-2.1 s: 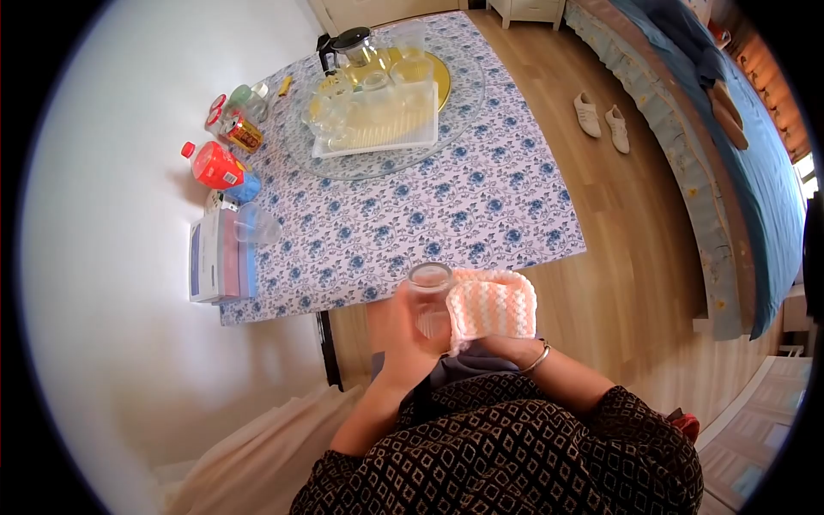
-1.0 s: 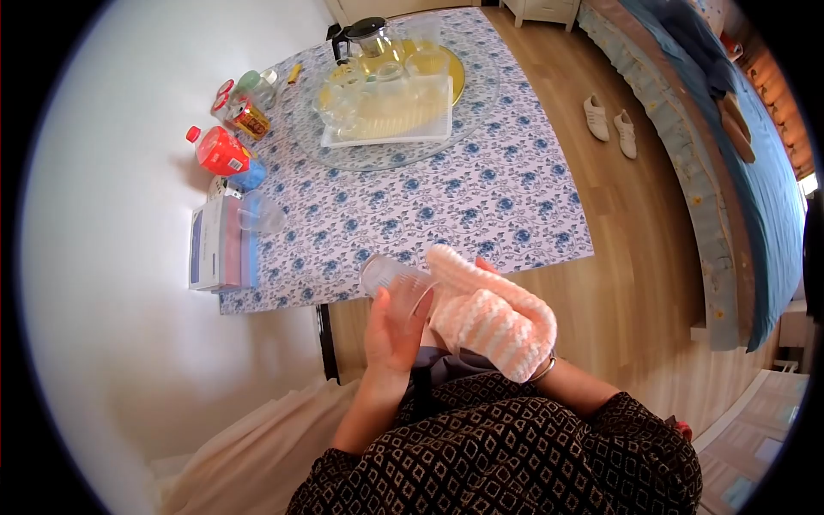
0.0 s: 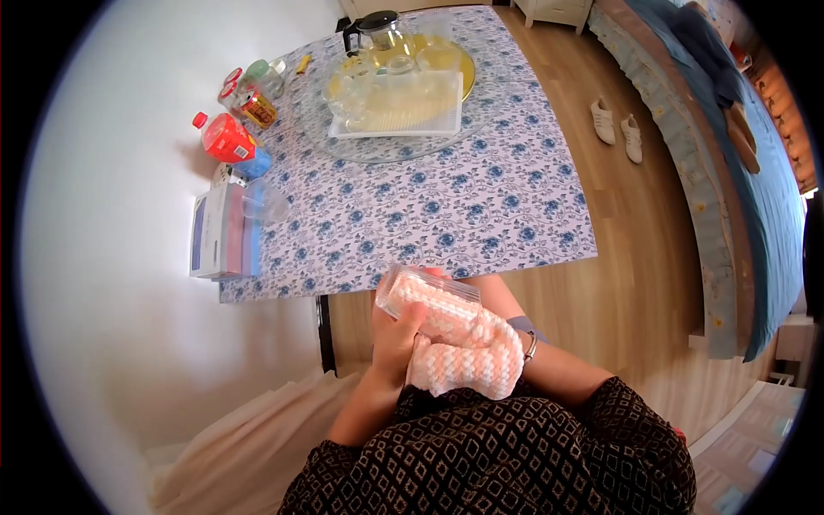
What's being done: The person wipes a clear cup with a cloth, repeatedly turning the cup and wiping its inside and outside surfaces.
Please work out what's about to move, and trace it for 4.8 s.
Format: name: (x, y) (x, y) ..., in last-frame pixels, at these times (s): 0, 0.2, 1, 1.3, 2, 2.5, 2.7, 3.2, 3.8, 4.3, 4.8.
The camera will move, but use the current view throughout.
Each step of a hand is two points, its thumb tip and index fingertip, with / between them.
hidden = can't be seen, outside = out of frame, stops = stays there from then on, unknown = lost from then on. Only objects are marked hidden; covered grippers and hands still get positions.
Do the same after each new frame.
pink and white striped cloth: (466, 345) (472, 342) (455, 369) (479, 345) (484, 335) (486, 329) (493, 328) (503, 313) (474, 344) (488, 339) (489, 358)
clear ribbed cup: (427, 301) (428, 299) (420, 312) (432, 306) (425, 307) (437, 304) (451, 306) (442, 322) (453, 313) (446, 315) (448, 340)
left hand: (422, 306)/(417, 269) (420, 310)/(411, 264) (406, 315)/(414, 278) (417, 307)/(422, 283) (404, 312)/(403, 266) (421, 293)/(402, 266) (451, 321)/(439, 280) (437, 307)/(454, 292) (438, 310)/(464, 291) (455, 329)/(451, 296) (447, 330)/(463, 317)
right hand: (438, 329)/(420, 302) (437, 341)/(416, 313) (423, 351)/(403, 320) (452, 333)/(442, 319) (442, 348)/(425, 323) (444, 324)/(438, 317) (463, 333)/(447, 319) (475, 331)/(462, 299) (456, 325)/(443, 299) (477, 346)/(443, 311) (478, 373)/(449, 339)

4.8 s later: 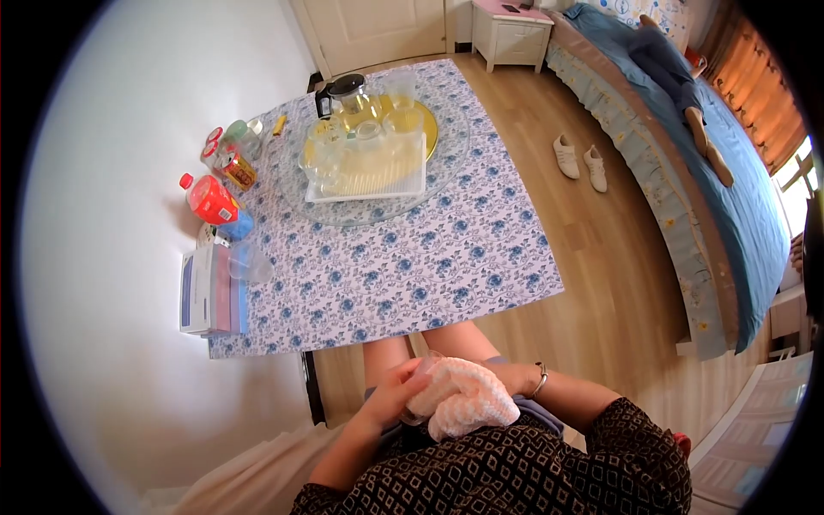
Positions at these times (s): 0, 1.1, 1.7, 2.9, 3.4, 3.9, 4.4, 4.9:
pink and white striped cloth: (466, 395) (458, 356) (452, 390) (440, 391) (460, 368) (435, 372) (441, 388) (447, 378)
clear ribbed cup: (427, 384) (392, 354) (391, 359) (387, 352) (360, 338) (390, 345) (390, 352) (396, 351)
left hand: (425, 374)/(439, 362) (378, 381)/(385, 326) (373, 363)/(373, 316) (360, 358)/(385, 319) (324, 332)/(359, 319) (386, 346)/(396, 331) (374, 367)/(377, 324) (377, 351)/(370, 330)
right hand: (457, 410)/(428, 382) (432, 366)/(413, 332) (412, 388)/(389, 355) (411, 401)/(387, 360) (427, 379)/(412, 362) (415, 370)/(402, 359) (416, 351)/(393, 355) (422, 356)/(407, 348)

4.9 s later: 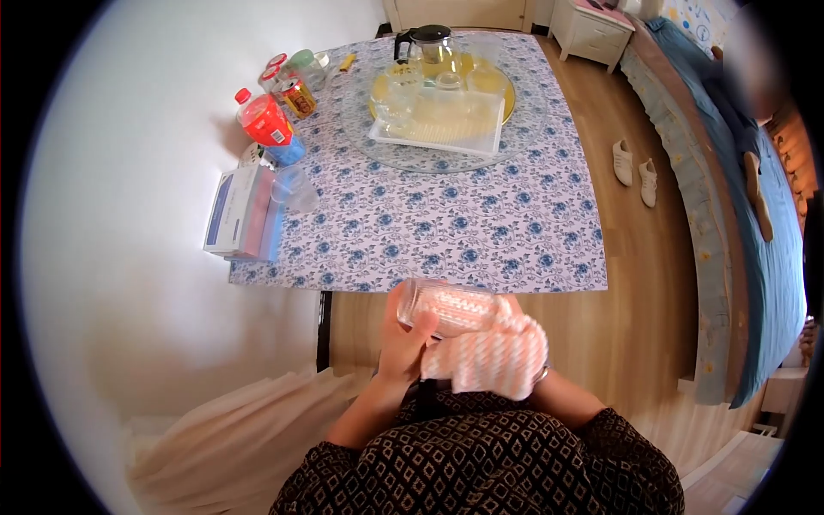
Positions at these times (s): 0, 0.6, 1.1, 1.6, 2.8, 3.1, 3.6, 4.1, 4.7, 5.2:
pink and white striped cloth: (489, 348) (490, 328) (448, 296) (371, 254) (304, 139) (298, 136) (333, 109) (414, 181) (359, 164) (342, 182)
clear ribbed cup: (444, 309) (449, 308) (419, 275) (362, 229) (361, 192) (361, 192) (361, 192) (368, 189) (320, 165) (305, 182)
clear ribbed cup: (295, 189) (295, 189) (295, 189) (295, 189) (293, 191) (289, 173) (291, 161) stops
left hand: (428, 304)/(421, 280) (436, 312)/(431, 297) (428, 300)/(414, 258) (376, 248)/(355, 218) (315, 194)/(274, 195) (311, 172)/(276, 172) (314, 189)/(283, 185) (381, 211)/(348, 178) (337, 179)/(307, 163) (331, 193)/(291, 178)
right hand: (470, 320)/(455, 308) (467, 350)/(453, 341) (433, 308)/(422, 268) (371, 255)/(354, 233) (293, 157)/(291, 143) (281, 143)/(288, 141) (325, 118)/(325, 109) (412, 187)/(401, 180) (347, 183)/(340, 170) (332, 202)/(324, 193)

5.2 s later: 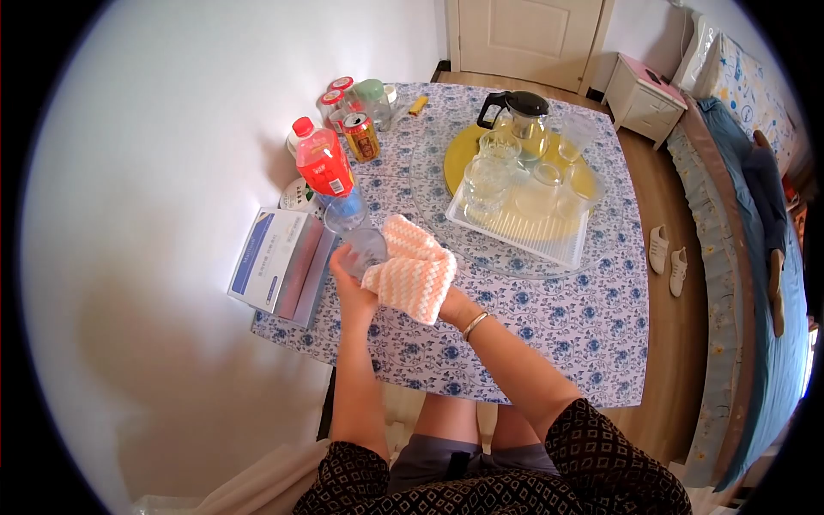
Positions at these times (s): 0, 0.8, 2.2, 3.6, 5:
pink and white striped cloth: (413, 270) (479, 350) (587, 215) (541, 443) (544, 492)
clear ribbed cup: (364, 254) (342, 263) stops
clear ribbed cup: (579, 191) (579, 191) (578, 192) (522, 395) (507, 457)
left hand: (394, 275)/(348, 244) (454, 341)/(444, 312) (576, 228)/(563, 203) (518, 396)/(505, 366) (492, 465)/(491, 417)
right hand: (398, 293)/(388, 277) (471, 333)/(451, 318) (596, 211)/(593, 191) (541, 428)/(525, 402) (526, 492)/(494, 456)

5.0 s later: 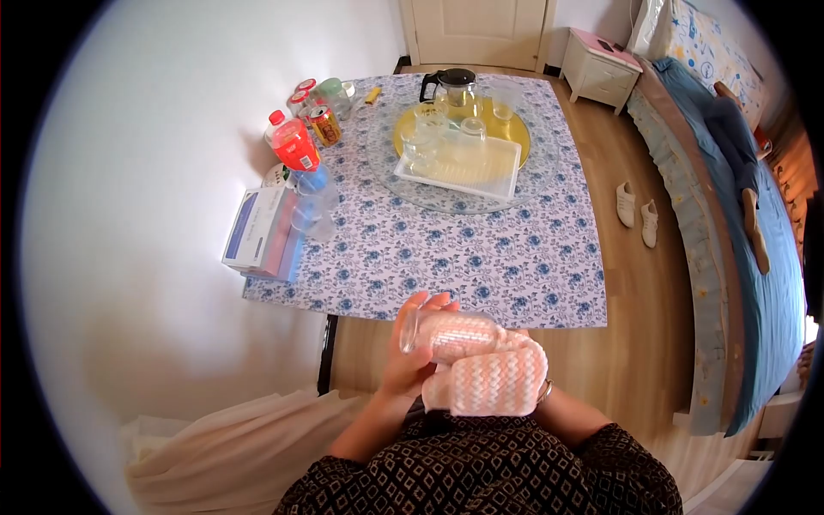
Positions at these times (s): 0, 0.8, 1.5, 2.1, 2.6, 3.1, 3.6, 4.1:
pink and white striped cloth: (487, 368) (471, 389) (488, 402) (517, 380) (488, 375) (493, 355) (487, 356) (491, 361)
clear ribbed cup: (445, 335) (441, 344) (455, 352) (468, 336) (442, 320) (420, 308) (428, 309) (468, 321)
left hand: (429, 337)/(428, 301) (422, 352)/(429, 308) (443, 345)/(442, 308) (431, 337)/(468, 305) (416, 302)/(451, 300) (393, 292)/(424, 286) (400, 299)/(427, 290) (462, 329)/(464, 303)
right hand: (464, 362)/(434, 334) (449, 363)/(424, 347) (450, 376)/(434, 347) (467, 394)/(447, 345) (477, 389)/(461, 341) (499, 377)/(487, 331) (483, 375)/(464, 335) (485, 336)/(458, 328)

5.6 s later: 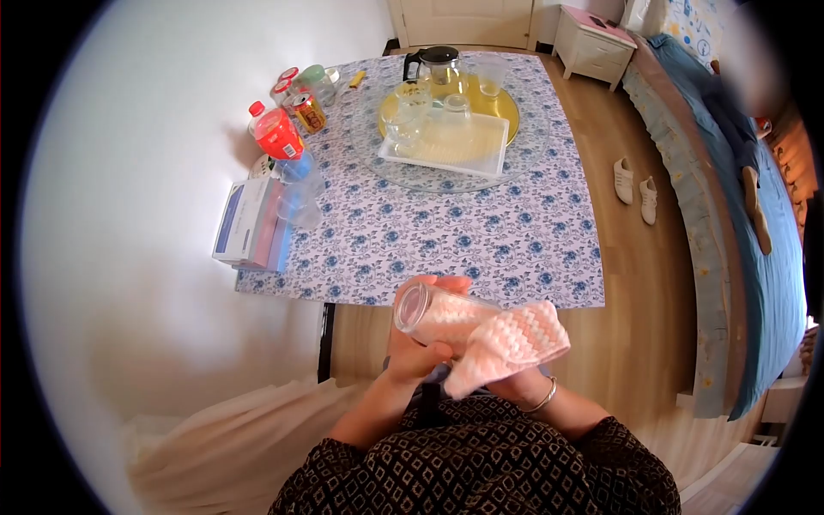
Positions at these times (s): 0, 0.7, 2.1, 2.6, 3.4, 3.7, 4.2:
pink and white striped cloth: (502, 342) (489, 361) (477, 360) (491, 344) (514, 321) (468, 352) (490, 326)
clear ribbed cup: (443, 318) (439, 320) (441, 319) (448, 322) (426, 311) (435, 305) (441, 303)
left hand: (450, 344)/(438, 279) (436, 336)/(450, 291) (418, 327)/(442, 286) (447, 333)/(432, 293) (421, 317)/(432, 285) (455, 328)/(435, 280) (470, 339)/(445, 297)
right hand: (461, 366)/(442, 335) (459, 339)/(446, 315) (467, 322)/(436, 318) (461, 357)/(451, 327) (493, 338)/(489, 291) (453, 351)/(456, 290) (466, 341)/(456, 304)

